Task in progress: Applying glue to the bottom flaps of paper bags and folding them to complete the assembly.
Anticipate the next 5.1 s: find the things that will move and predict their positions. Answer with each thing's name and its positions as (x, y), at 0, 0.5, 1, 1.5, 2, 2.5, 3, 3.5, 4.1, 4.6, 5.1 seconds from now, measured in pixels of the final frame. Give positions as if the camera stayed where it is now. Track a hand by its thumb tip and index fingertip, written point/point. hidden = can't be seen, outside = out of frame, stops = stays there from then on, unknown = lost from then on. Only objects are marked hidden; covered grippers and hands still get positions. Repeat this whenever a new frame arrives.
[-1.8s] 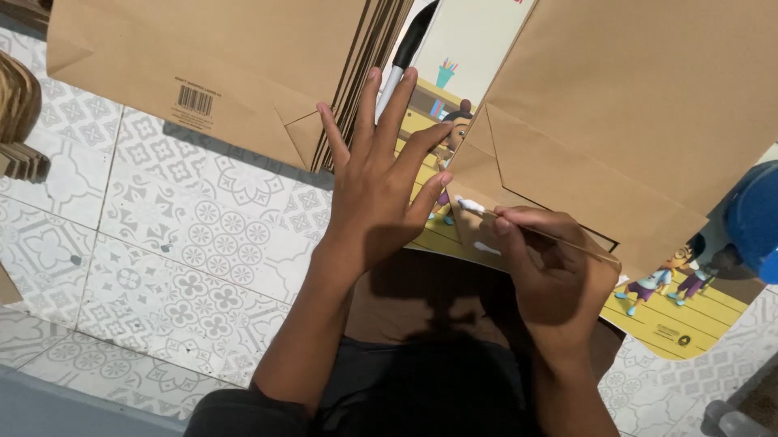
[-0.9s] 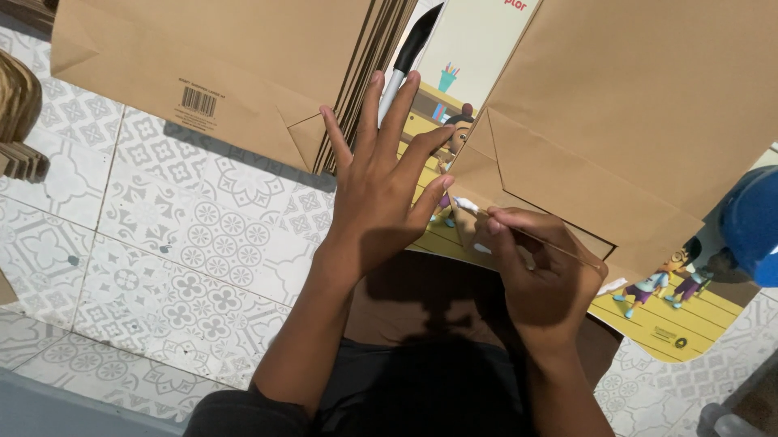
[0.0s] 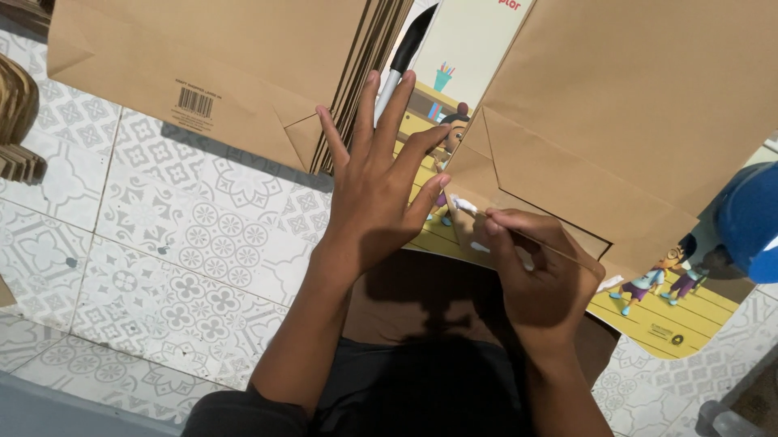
thin wooden glue brush: (528, 237) (530, 241) (541, 242) (536, 249) (537, 251) (535, 256) (544, 253) (523, 234) (522, 240) (607, 296) (543, 276)
right hand: (490, 223)/(502, 216) (490, 232)/(502, 225) (504, 231)/(518, 225) (498, 238)/(511, 235) (501, 242)/(514, 237) (498, 248)/(510, 243) (507, 242)/(519, 238) (490, 224)/(500, 221) (488, 224)/(499, 219) (580, 285)/(599, 282) (517, 265)/(526, 261)

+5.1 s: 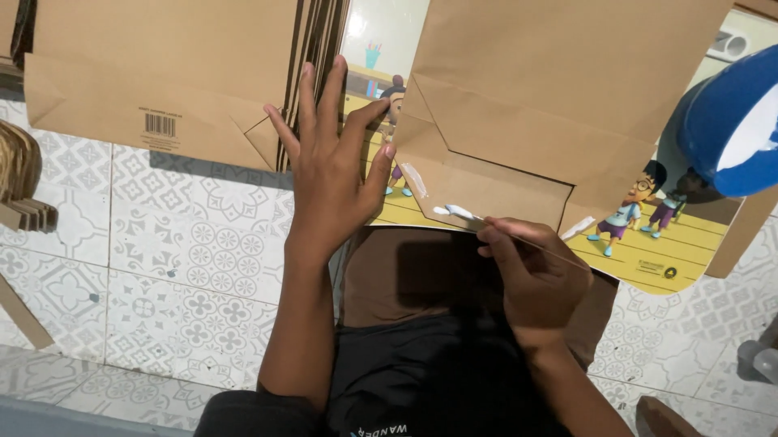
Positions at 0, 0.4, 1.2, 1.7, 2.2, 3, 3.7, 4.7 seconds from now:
thin wooden glue brush: (518, 238) (501, 238) (521, 248) (507, 241) (521, 245) (502, 240) (513, 247) (561, 267)
right hand: (490, 232)/(498, 225) (472, 234)/(480, 226) (490, 240)/(496, 230) (479, 237)/(485, 227) (492, 240)/(498, 230) (473, 233)/(479, 224) (486, 243)/(492, 232) (536, 257)/(540, 248)

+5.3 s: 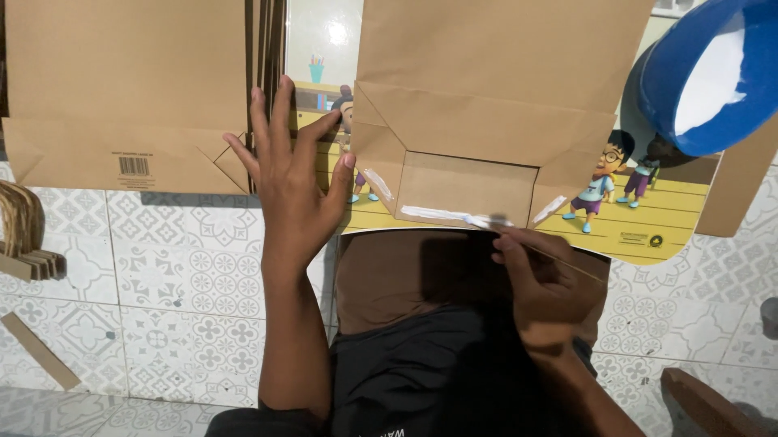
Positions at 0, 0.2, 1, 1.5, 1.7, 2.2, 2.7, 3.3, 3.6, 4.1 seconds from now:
thin wooden glue brush: (532, 246) (554, 254) (598, 268) (555, 282) (532, 278) (520, 278) (516, 285) (523, 283) (533, 290) (522, 257)
right hand: (505, 242)/(515, 231) (529, 245)/(534, 238) (570, 250)/(578, 247) (533, 261)/(544, 253) (510, 260)/(521, 251) (506, 257)/(512, 252) (504, 265)/(510, 259) (509, 265)/(517, 257) (521, 265)/(526, 265) (490, 247)/(503, 233)

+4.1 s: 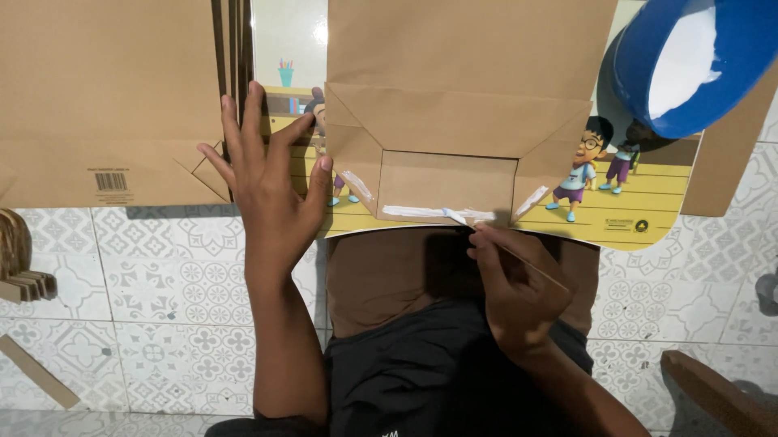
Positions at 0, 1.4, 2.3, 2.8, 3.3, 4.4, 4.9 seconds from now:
thin wooden glue brush: (507, 250) (512, 250) (558, 259) (539, 278) (508, 276) (518, 277) (452, 234)
right hand: (475, 242)/(487, 227) (484, 245)/(492, 229) (526, 244)/(538, 236) (521, 257)/(534, 253) (491, 256)/(502, 247) (498, 262)/(505, 259) (426, 234)/(432, 221)

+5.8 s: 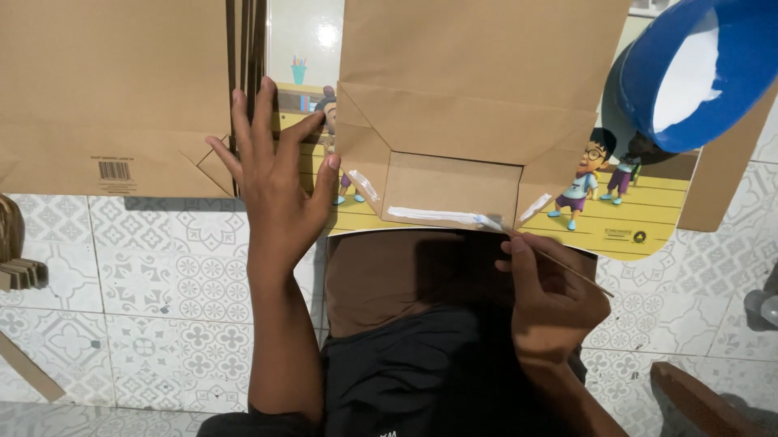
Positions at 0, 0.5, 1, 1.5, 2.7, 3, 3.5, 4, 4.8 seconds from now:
thin wooden glue brush: (546, 255) (757, 230) (706, 169) (687, 170) (680, 169) stops
brown paper bag: (470, 102) (470, 102) (470, 102) (470, 102) (472, 97) (475, 95) (472, 79) stops
left hand: (338, 155)/(321, 117) (337, 156)/(319, 117) (337, 153)/(321, 115) (336, 155)/(320, 118) (376, 236)/(346, 116) (377, 217)/(334, 105) (369, 161)/(329, 92) (362, 158)/(345, 98) (420, 195)/(404, 127)
right hand: (516, 243)/(524, 233) (745, 210)/(757, 208) (700, 161)/(706, 140) (696, 184)/(706, 156) (531, 245)/(518, 228) (523, 231)/(523, 221) (479, 213)/(487, 185) (418, 197)/(428, 135) (422, 208)/(428, 148)

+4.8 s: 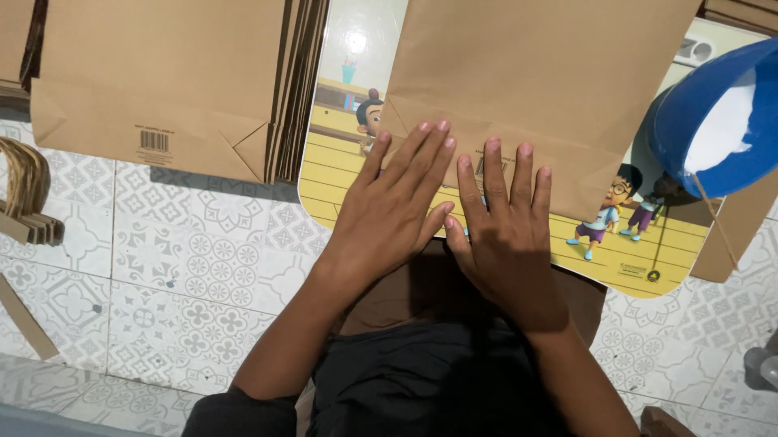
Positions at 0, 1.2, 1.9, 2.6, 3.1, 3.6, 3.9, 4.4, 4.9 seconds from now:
left hand: (452, 204)/(447, 136) (431, 211)/(411, 137) (430, 206)/(406, 138) (465, 195)/(450, 124) (488, 204)/(493, 138) (517, 213)/(531, 155) (522, 217)/(537, 154) (545, 212)/(579, 162) (547, 212)/(576, 160)
right hand: (450, 217)/(466, 159) (424, 219)/(425, 149) (448, 213)/(470, 148) (481, 222)/(515, 160) (493, 221)/(532, 163) (511, 217)/(555, 162) (522, 236)/(567, 185) (526, 245)/(571, 195) (530, 257)/(578, 210)

